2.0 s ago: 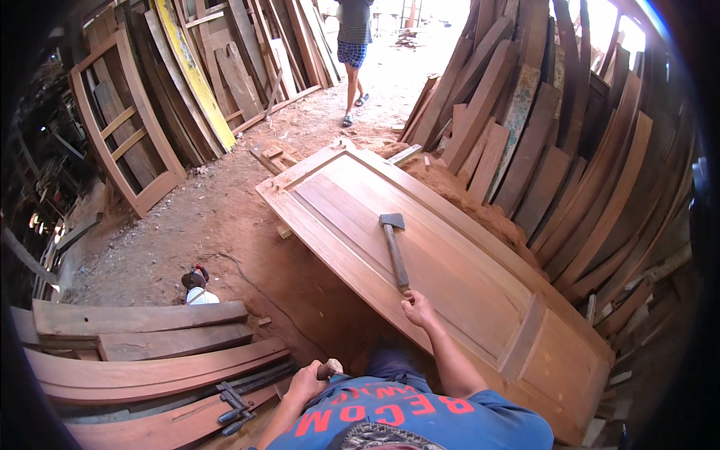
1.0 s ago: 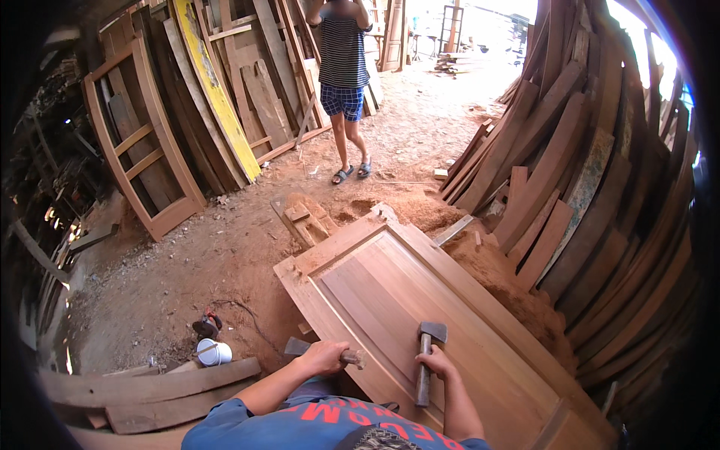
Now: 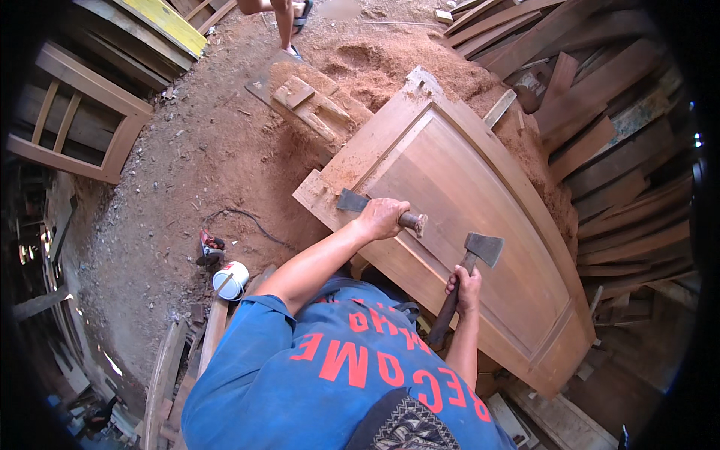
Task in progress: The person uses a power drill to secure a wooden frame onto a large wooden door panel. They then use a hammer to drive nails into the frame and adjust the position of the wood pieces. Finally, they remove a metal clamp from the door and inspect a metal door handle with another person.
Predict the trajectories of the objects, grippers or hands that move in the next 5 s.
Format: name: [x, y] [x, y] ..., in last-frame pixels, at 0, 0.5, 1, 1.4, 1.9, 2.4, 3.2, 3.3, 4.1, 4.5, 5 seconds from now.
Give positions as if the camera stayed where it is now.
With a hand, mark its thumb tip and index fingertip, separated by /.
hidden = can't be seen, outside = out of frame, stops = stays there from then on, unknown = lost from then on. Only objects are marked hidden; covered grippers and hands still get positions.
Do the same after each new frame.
hatchet with dark wooden handle: [459, 283] [436, 247] [440, 243] [428, 246] [460, 258] [423, 234] [414, 238] [417, 238] [484, 253] [513, 234] [508, 189]
wide-blade chisel: [380, 211] [382, 199] [379, 200] [367, 200] [371, 200] [367, 191] [344, 191] [345, 193] [457, 131] [454, 114] [457, 118]
left hand: [401, 221]/[400, 215] [406, 200]/[403, 194] [409, 205]/[400, 197] [404, 213]/[395, 203] [391, 203]/[393, 197] [390, 196]/[389, 190] [372, 198]/[370, 189] [372, 197]/[369, 190] [471, 146]/[473, 140] [469, 128]/[472, 124] [471, 131]/[475, 127]
right hand: [459, 266]/[461, 270] [442, 236]/[449, 240] [430, 239]/[437, 234] [421, 247]/[428, 238] [451, 245]/[458, 245] [418, 235]/[424, 230] [403, 241]/[410, 233] [404, 239]/[413, 231] [478, 238]/[482, 242] [517, 217]/[515, 223] [525, 172]/[519, 177]

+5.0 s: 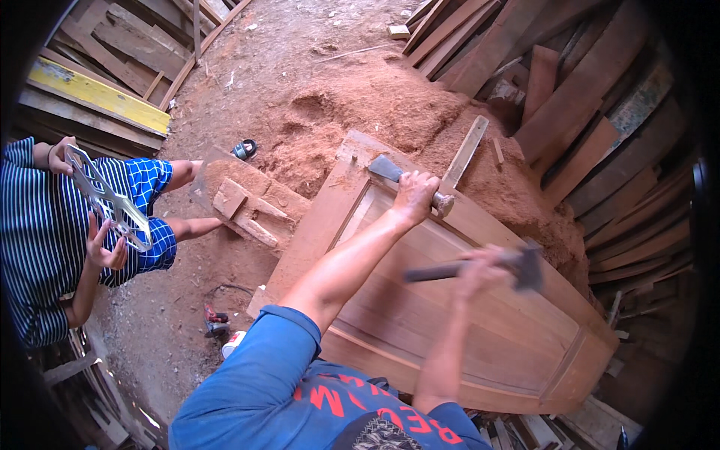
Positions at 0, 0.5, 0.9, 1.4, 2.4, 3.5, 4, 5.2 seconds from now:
hatchet with dark wooden handle: [478, 268] [440, 261] [481, 266] [480, 276] [467, 271] [455, 314] [414, 346] [414, 346]
wide-blade chisel: [409, 184] [398, 183] [399, 182] [406, 197] [394, 180] [401, 264] [389, 285] [320, 319]
left hand: [430, 196]/[434, 191] [418, 195]/[421, 191] [416, 198]/[422, 193] [418, 211]/[425, 207] [410, 193]/[415, 190] [412, 291]/[422, 284] [310, 333]/[321, 322] [216, 302]/[219, 294]
right hand: [499, 244]/[493, 249] [432, 241]/[436, 248] [489, 244]/[487, 248] [490, 252]/[487, 258] [494, 259]/[483, 258] [449, 309]/[460, 308] [402, 290]/[408, 294] [180, 268]/[182, 261]

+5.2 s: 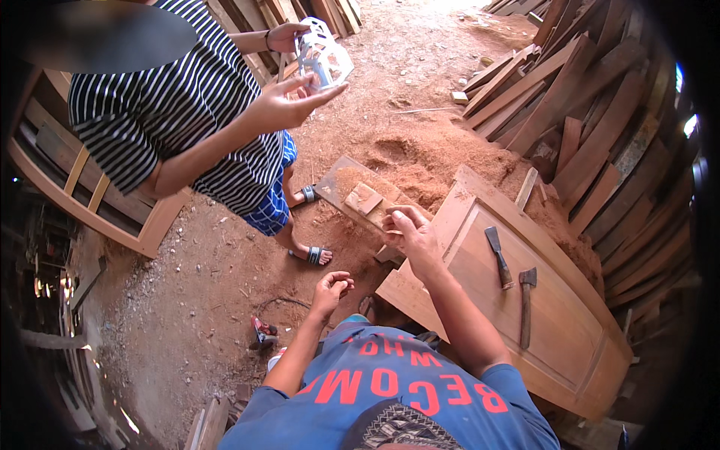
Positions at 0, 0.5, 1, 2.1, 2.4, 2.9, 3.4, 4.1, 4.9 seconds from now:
left hand: [345, 282]/[349, 276] [355, 276]/[358, 269] [364, 274]/[368, 267] [351, 275]/[355, 268] [347, 263]/[350, 254] [322, 207]/[327, 194] [360, 194]/[390, 207] [333, 178]/[366, 184] [355, 161]/[384, 163]

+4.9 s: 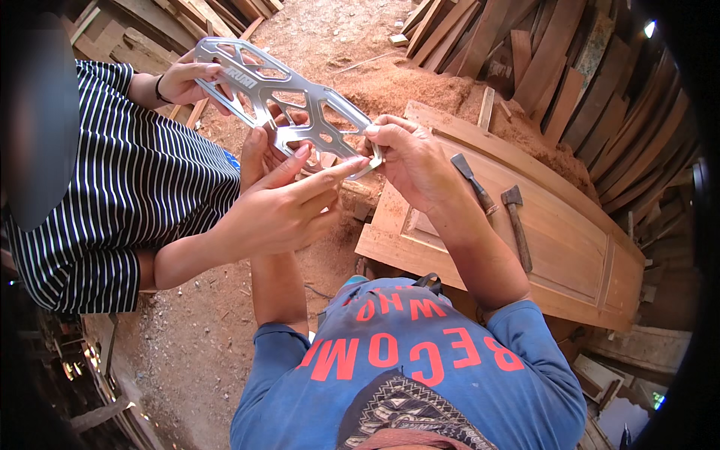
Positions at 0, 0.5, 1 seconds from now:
left hand: [267, 135]/[296, 126] [265, 122]/[268, 106] [272, 117]/[275, 103]
right hand: [374, 129]/[369, 137] [363, 140]/[358, 121] [348, 139]/[349, 109]

